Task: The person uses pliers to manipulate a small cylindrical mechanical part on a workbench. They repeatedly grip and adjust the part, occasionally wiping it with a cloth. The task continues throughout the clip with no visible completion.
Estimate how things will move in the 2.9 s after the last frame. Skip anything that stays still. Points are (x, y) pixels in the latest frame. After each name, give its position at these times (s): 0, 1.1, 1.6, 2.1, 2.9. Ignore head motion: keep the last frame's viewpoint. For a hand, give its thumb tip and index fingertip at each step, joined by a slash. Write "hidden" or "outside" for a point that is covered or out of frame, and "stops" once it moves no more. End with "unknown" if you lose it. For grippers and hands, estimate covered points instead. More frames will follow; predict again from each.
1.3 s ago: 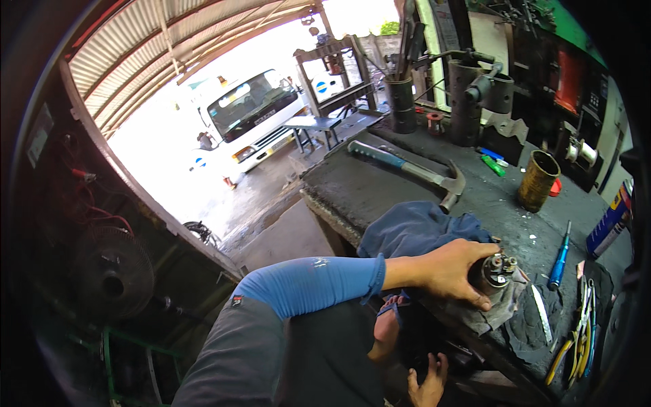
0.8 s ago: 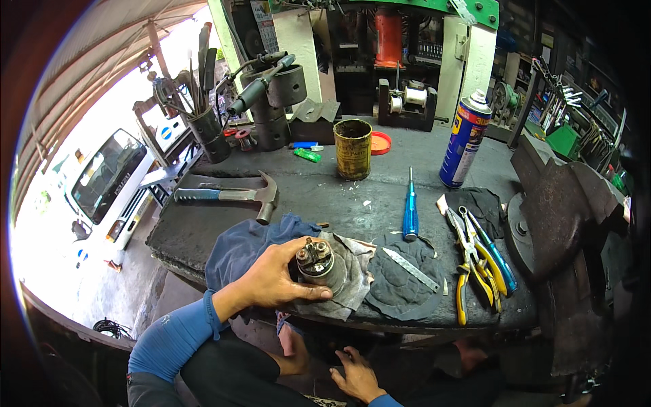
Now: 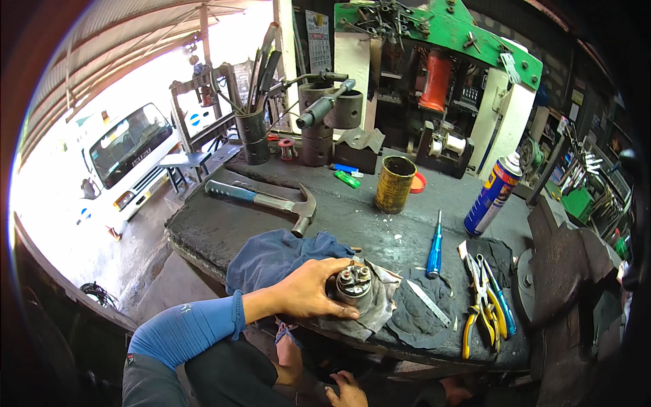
cylindrical metal starter solenoid: (353, 283) (338, 263) (288, 302) (332, 308) (395, 324)
left hand: (357, 319)/(363, 270) (353, 290)/(352, 248) (307, 324)/(289, 284) (358, 334)/(330, 288) (384, 332)/(373, 301)
right hand: (326, 388)/(332, 375) outside outside (360, 397)/(361, 391) outside

